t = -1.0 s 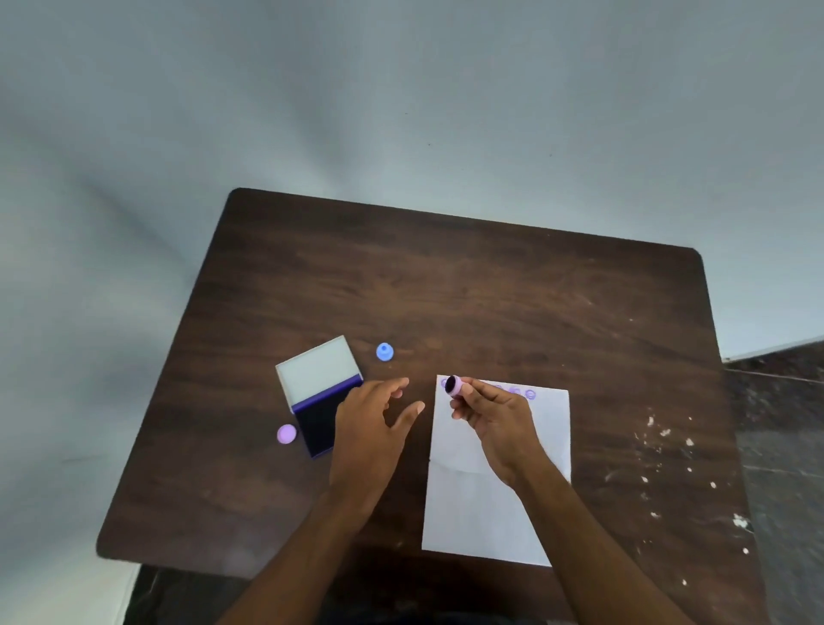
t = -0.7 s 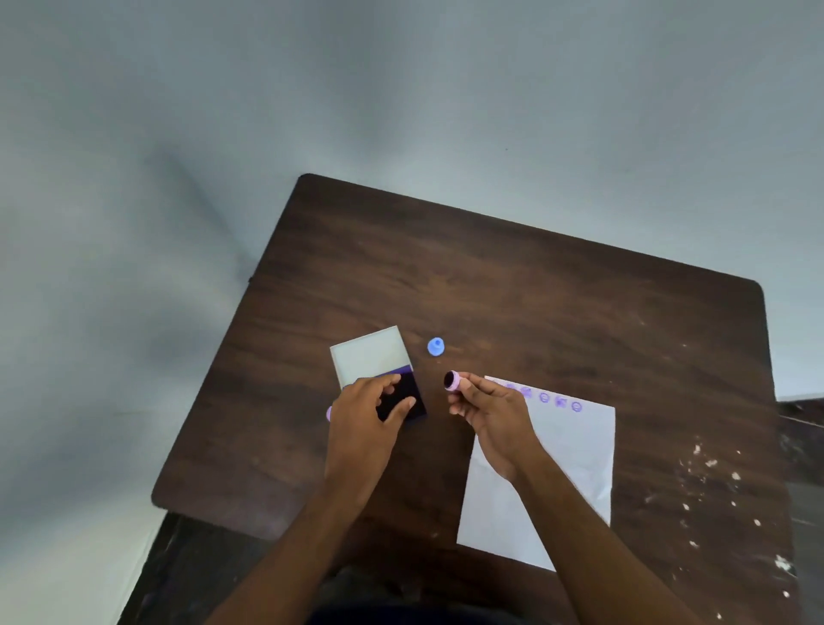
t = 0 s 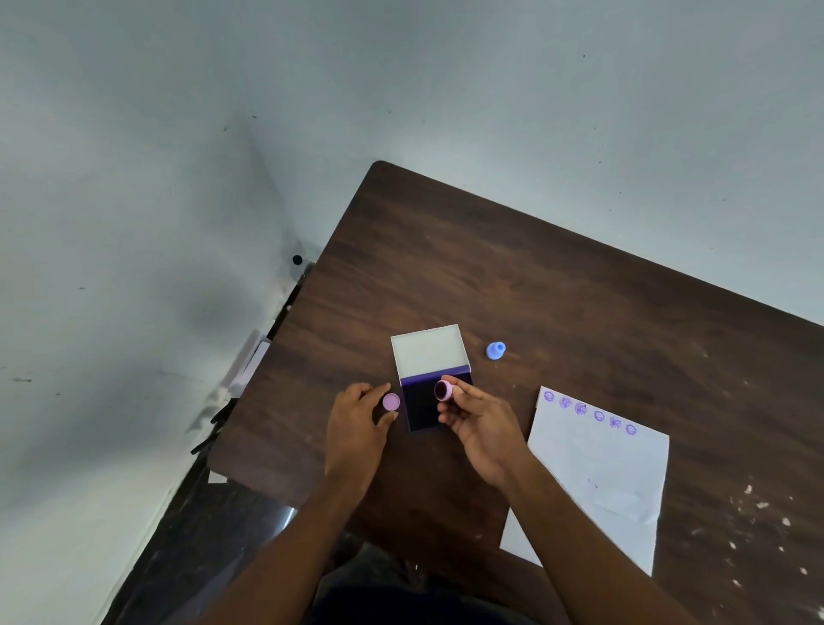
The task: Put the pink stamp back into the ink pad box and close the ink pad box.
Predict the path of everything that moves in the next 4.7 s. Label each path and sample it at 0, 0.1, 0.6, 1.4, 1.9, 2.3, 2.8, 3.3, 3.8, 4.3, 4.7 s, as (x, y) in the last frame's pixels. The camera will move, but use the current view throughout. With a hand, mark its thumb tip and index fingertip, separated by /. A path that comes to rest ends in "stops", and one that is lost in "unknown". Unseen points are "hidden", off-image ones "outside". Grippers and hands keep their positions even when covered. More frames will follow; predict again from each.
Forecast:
pink stamp: (444, 390) (446, 391) (435, 394) (446, 389) (459, 384) (516, 375) (519, 361) stops
round pink stamp cap: (391, 402) (392, 402) (420, 400) (435, 393) hidden hidden hidden hidden hidden hidden hidden
left hand: (393, 412)/(382, 386) (395, 408)/(387, 390) (425, 411)/(417, 389) (435, 404)/(428, 385) (458, 397)/(442, 358) (496, 384)/(485, 356) (500, 376)/(486, 351) (495, 375)/(482, 354) (438, 360)/(432, 345) (385, 371)/(382, 360) (397, 367)/(394, 355)
right hand: (453, 392)/(441, 381) (455, 393)/(443, 382) (446, 394)/(434, 386) (445, 390)/(442, 380) (469, 382)/(459, 375) (523, 372)/(522, 369) (522, 355)/(522, 354) (515, 357)/(518, 354) (501, 349)/(497, 339) (471, 351)/(463, 346) (474, 360)/(467, 349)

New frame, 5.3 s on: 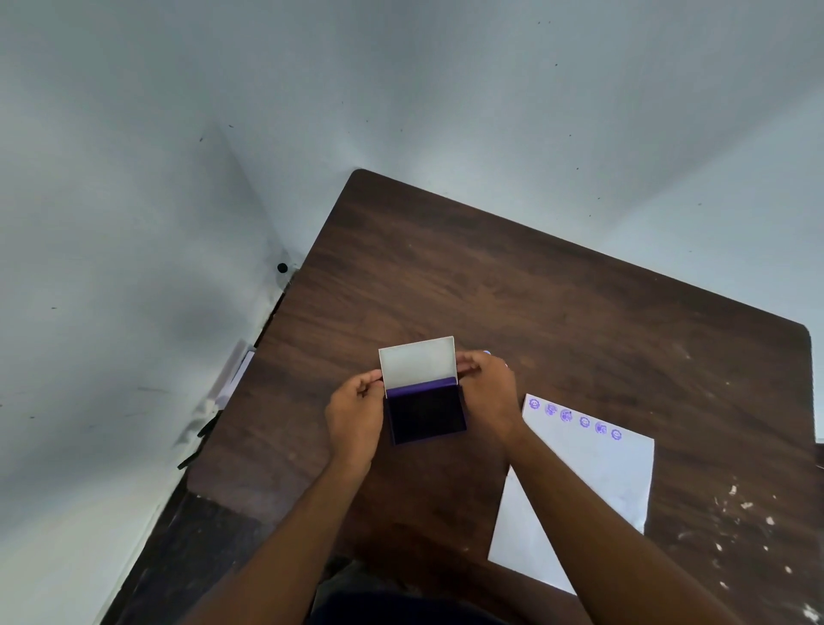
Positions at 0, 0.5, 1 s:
ink pad box with hinged lid: (422, 388) (429, 410) (430, 415)
left hand: (377, 384)/(381, 373) (366, 398)/(388, 401) (381, 407)/(388, 428)
right hand: (468, 377)/(449, 362) (472, 383)/(468, 387) (469, 395)/(466, 403)

